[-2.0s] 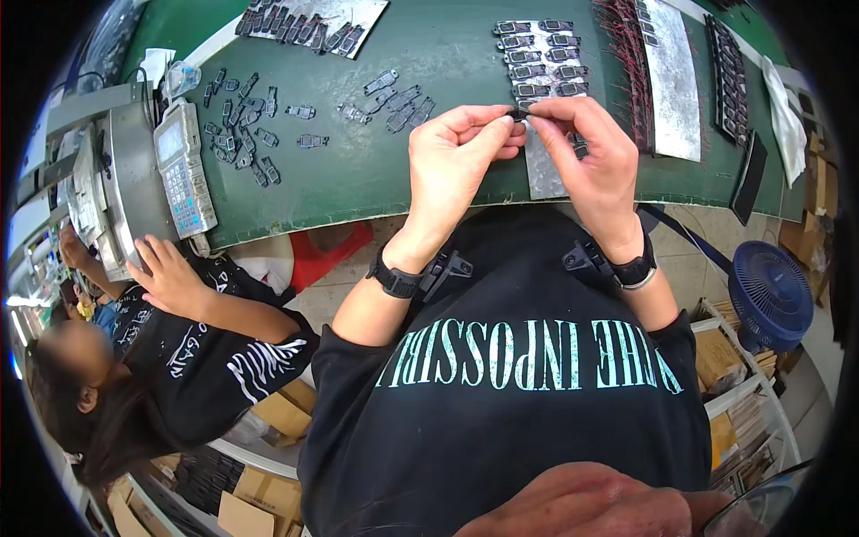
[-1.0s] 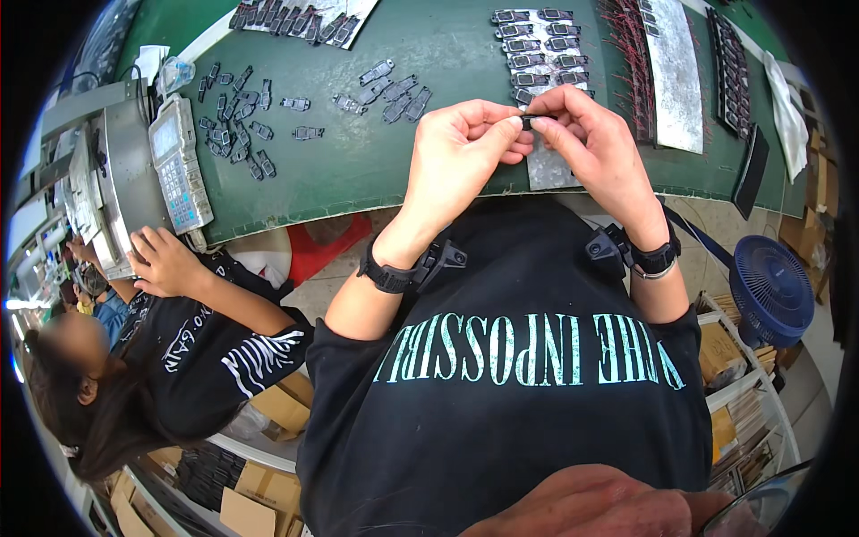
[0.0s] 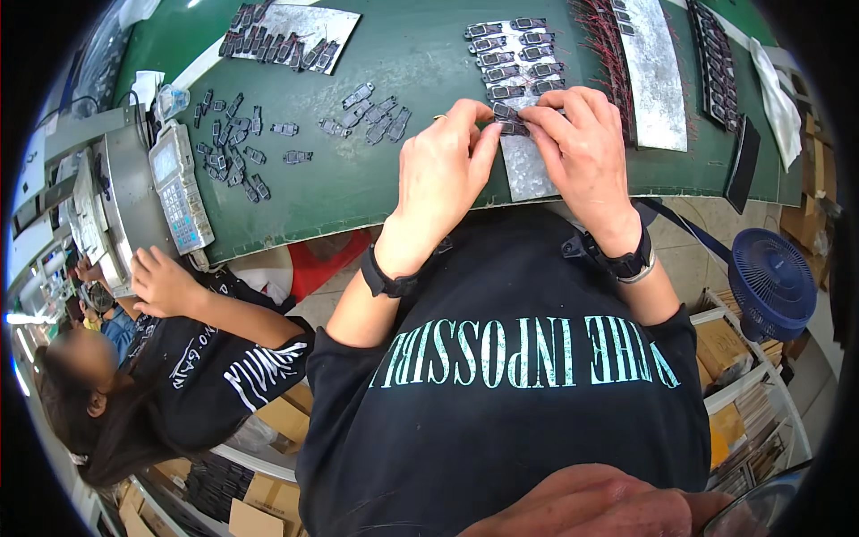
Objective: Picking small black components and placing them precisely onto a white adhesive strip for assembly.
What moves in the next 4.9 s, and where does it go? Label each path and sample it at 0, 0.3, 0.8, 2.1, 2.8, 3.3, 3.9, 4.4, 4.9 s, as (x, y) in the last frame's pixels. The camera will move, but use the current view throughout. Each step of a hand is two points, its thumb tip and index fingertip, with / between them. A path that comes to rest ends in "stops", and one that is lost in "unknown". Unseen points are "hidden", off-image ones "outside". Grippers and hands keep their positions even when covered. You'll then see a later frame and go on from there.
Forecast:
black plastic housing: (399, 125) (399, 125) (399, 125) (438, 109) (451, 136) (469, 120) (520, 174) (519, 153) (489, 118)
small black square insert: hidden hidden hidden hidden (633, 42) (531, 99) (533, 97) (559, 107) (510, 120)
left hand: (496, 135)/(482, 125) (506, 137)/(503, 116) (470, 124)/(460, 112) (443, 123)/(440, 104) (440, 131)/(449, 117) (467, 132)/(472, 104) (463, 138)/(464, 118) (519, 169)/(529, 151) (473, 119)/(486, 99)
right hand: (538, 128)/(531, 111) (542, 120)/(533, 104) (674, 69)/(669, 53) (634, 43)/(636, 33) (632, 47)/(629, 34) (544, 103)/(533, 89) (548, 106)/(540, 92) (575, 115)/(568, 102) (524, 127)/(520, 112)

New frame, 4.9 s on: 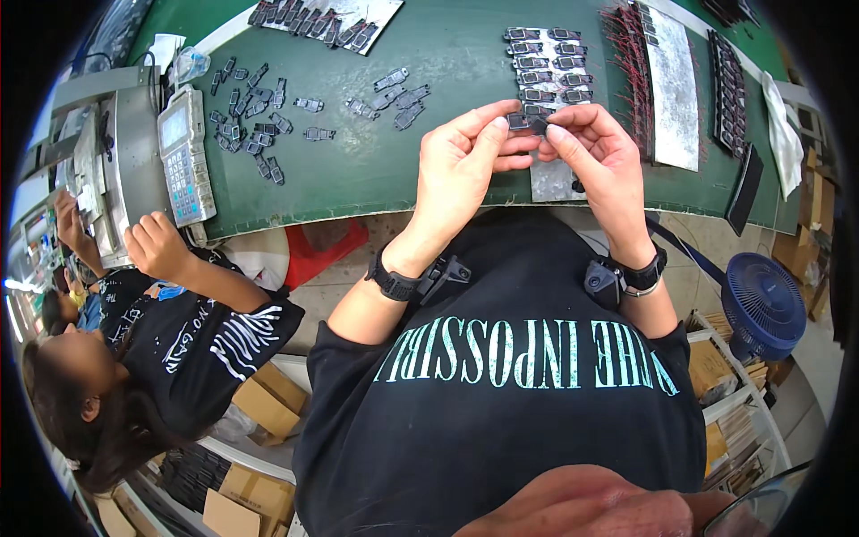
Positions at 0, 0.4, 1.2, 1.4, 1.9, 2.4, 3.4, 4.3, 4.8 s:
black plastic housing: (521, 121) (526, 129) (531, 134) (529, 136) (524, 133) (529, 135) (531, 144) (545, 154) (546, 144)
left hand: (505, 120)/(518, 103) (508, 130)/(512, 114) (510, 127)/(518, 126) (509, 129)/(515, 128) (510, 133)/(511, 128) (515, 144)/(515, 133) (522, 153)/(518, 139) (534, 160)/(526, 148) (491, 143)/(479, 131)
right hand: (553, 134)/(550, 119) (557, 136)/(559, 121) (564, 129)/(564, 122) (562, 129)/(563, 122) (541, 141)/(539, 130) (544, 141)/(536, 129) (540, 153)/(543, 139) (702, 102)/(699, 86) (659, 50)/(657, 37)

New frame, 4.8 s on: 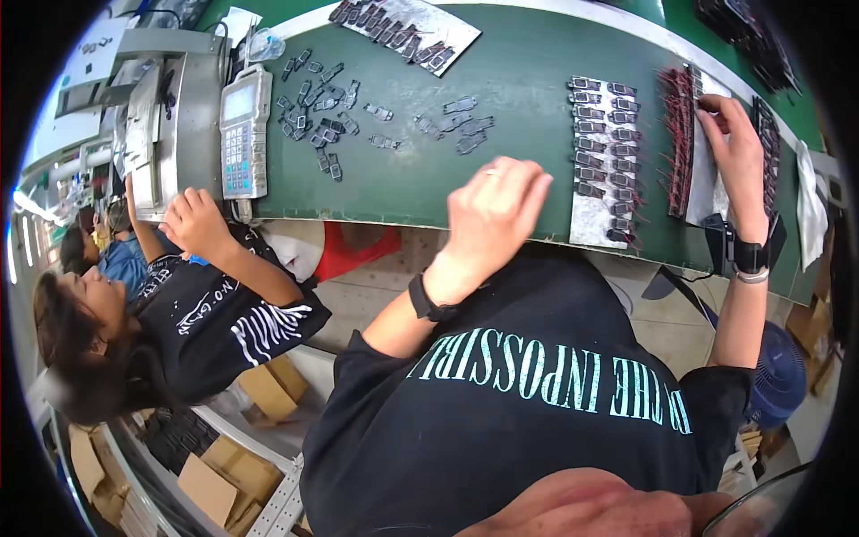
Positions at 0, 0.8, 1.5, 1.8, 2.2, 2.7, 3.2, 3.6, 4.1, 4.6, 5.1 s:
black plastic housing: (471, 142) (485, 149) (556, 168) (570, 181) (570, 191) (571, 190) (576, 196) (571, 225) (570, 218) (569, 212) (567, 206)
small black square insert: hidden (692, 107) (651, 174) (583, 175) (570, 189) (570, 190) (574, 196) hidden hidden hidden hidden
left hand: (538, 181)/(529, 168) (477, 159)/(474, 150) (548, 179)/(552, 147) (561, 191)/(572, 161) (560, 198)/(576, 172) (560, 199)/(573, 178) (565, 203)/(569, 184) (561, 224)/(562, 215) (582, 230)/(576, 219) (588, 216)/(579, 206) (562, 202)/(556, 195)
right hand: (703, 112)/(703, 99) (695, 112)/(700, 102) (669, 170)/(661, 161) (600, 190)/(595, 175) (588, 195)/(584, 182) (582, 192)/(581, 174) (587, 197)/(585, 186) (587, 230)/(587, 219) (612, 226)/(607, 214) (598, 208)/(597, 198) (642, 205)/(637, 182)

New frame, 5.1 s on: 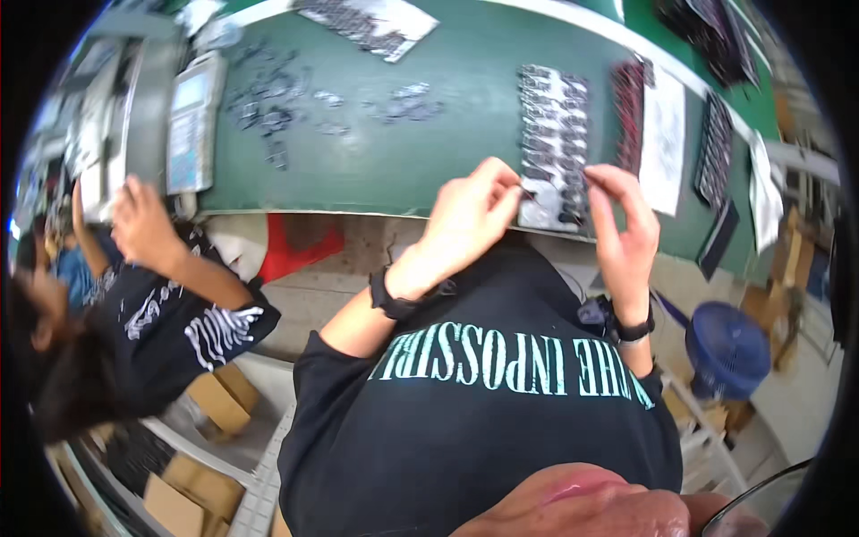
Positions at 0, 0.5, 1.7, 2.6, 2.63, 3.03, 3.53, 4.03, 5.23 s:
black plastic housing: (526, 195) (547, 196) hidden hidden hidden hidden hidden hidden hidden
left hand: (520, 193)/(514, 186) (530, 194)/(522, 188) (377, 304)/(388, 303) (280, 100)/(271, 101) (283, 99)/(274, 99) (287, 104)/(278, 97) (201, 145)/(192, 137) (192, 167)/(185, 159) (389, 314)/(376, 316)
right hand: (601, 194)/(597, 173) (685, 181)/(682, 167) (669, 102)/(671, 89) (672, 104)/(675, 91) (673, 104)/(676, 91) (672, 107)/(674, 95) (674, 109)/(675, 97) (675, 110)/(676, 100) (670, 102)/(672, 91)

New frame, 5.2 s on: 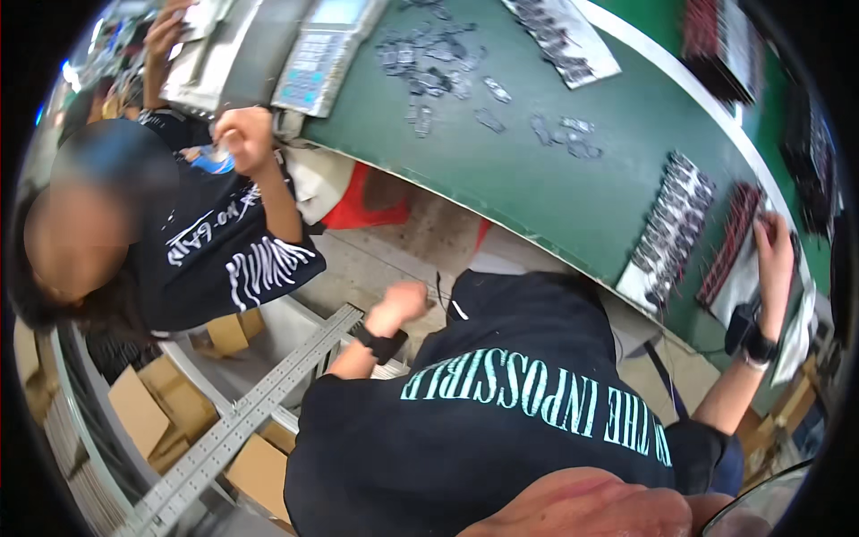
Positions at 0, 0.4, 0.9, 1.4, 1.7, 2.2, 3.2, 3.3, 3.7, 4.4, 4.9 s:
black plastic housing: (582, 149) (582, 149) (612, 186) (620, 201) (646, 231) (640, 227) (627, 217) (627, 217) (627, 217) (627, 217) (613, 211)
small black square insert: hidden (768, 268) (670, 278) (652, 252) (649, 238) (651, 247) (656, 266) (649, 262) (636, 270) (635, 290) (649, 255)
left hand: (441, 309)/(426, 305) (579, 202)/(583, 189) (594, 190)/(599, 176) (599, 208)/(610, 189) (633, 236)/(636, 218) (638, 245)/(640, 233) (616, 250)/(615, 241) (629, 260)/(631, 250) (621, 263)/(625, 261) (613, 270)/(609, 269) (597, 218)/(604, 201)
right hand: (763, 229)/(768, 220) (783, 270)/(782, 255) (679, 284)/(677, 272) (661, 260)/(661, 249) (657, 249)/(657, 239) (648, 265)/(655, 256) (665, 269)/(664, 254) (659, 272)/(664, 256) (643, 278)/(653, 267) (643, 294)/(645, 276) (658, 266)/(658, 252)

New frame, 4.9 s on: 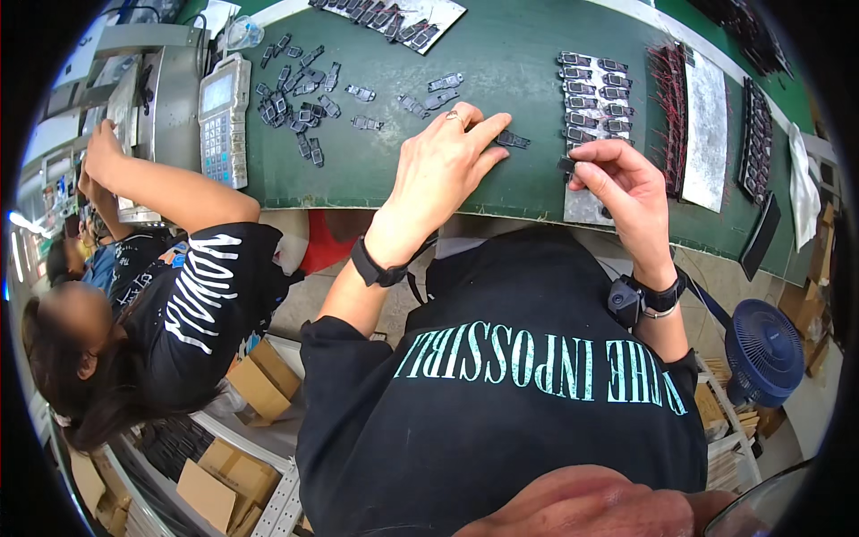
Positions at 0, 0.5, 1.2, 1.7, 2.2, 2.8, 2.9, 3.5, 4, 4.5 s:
black plastic housing: (511, 140) (531, 146) (552, 156) (554, 163) (561, 191) (578, 200) stops
black plastic housing: (440, 99) (440, 99) (440, 99) (440, 99) (440, 99) (440, 99) (440, 99) (440, 99) (459, 111) (471, 116)
small black square insert: (566, 164) (545, 148) (553, 156) (555, 163) hidden hidden hidden hidden hidden hidden
small black square insert: hidden hidden hidden hidden hidden hidden hidden hidden (692, 68) (678, 137)
left hand: (500, 155)/(497, 136) (526, 162)/(526, 140) (536, 161)/(546, 142) (540, 165)/(551, 147) (548, 190)/(541, 186) (568, 201)/(559, 193) (562, 202)/(554, 195) (434, 119)/(427, 115) (452, 130)/(443, 117) (465, 128)/(459, 109)
right hand: (582, 170)/(576, 155) (562, 158)/(555, 143) (569, 157)/(561, 149) (568, 165)/(561, 146) (586, 193)/(579, 159) (745, 166)/(741, 148) (739, 133)/(734, 117) (696, 66)/(697, 53) (691, 71)/(695, 64) (686, 138)/(678, 121)

